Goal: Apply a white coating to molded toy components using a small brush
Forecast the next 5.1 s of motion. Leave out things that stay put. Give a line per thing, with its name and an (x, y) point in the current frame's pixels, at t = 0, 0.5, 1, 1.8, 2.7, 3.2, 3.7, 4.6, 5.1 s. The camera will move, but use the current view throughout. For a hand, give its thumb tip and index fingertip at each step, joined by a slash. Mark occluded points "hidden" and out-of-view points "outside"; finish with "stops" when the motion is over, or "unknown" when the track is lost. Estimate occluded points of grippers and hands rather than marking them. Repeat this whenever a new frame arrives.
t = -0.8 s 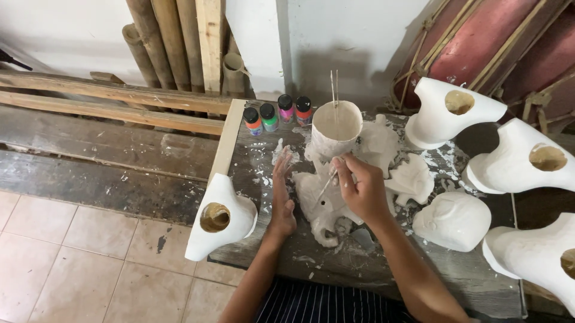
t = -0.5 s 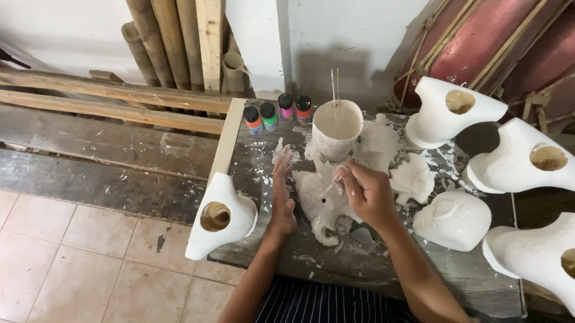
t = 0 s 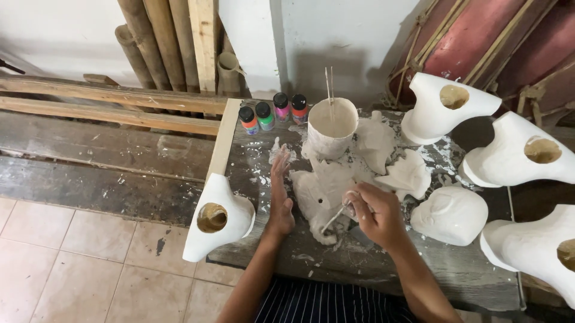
small white-coated paintbrush: (338, 214) (339, 217) (339, 217) (347, 197) (345, 198) (340, 170) (349, 174) (360, 183) (363, 181)
right hand: (352, 191)/(345, 201) (357, 206)/(349, 217) (359, 207)/(349, 214) (375, 185)/(363, 195) (358, 170)/(352, 183) (370, 154)/(358, 166) (379, 149)/(366, 166) (391, 156)/(380, 172) (398, 156)/(383, 172)

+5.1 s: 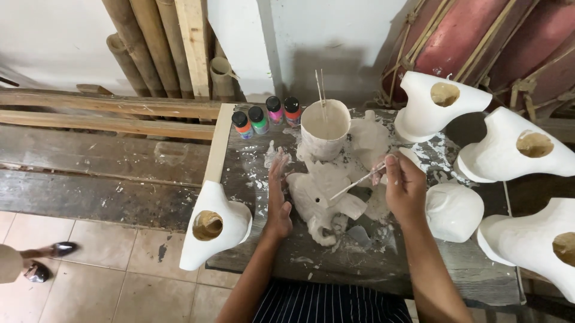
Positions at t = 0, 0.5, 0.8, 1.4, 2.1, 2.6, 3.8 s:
small white-coated paintbrush: (358, 182) (359, 176) (356, 176) (356, 178) (352, 163) (351, 173) (345, 162)
right hand: (391, 156)/(377, 173) (398, 154)/(384, 172) (393, 154)/(379, 173) (400, 152)/(384, 167) (388, 148)/(375, 157) (383, 147)/(372, 161) (380, 144)/(365, 152)

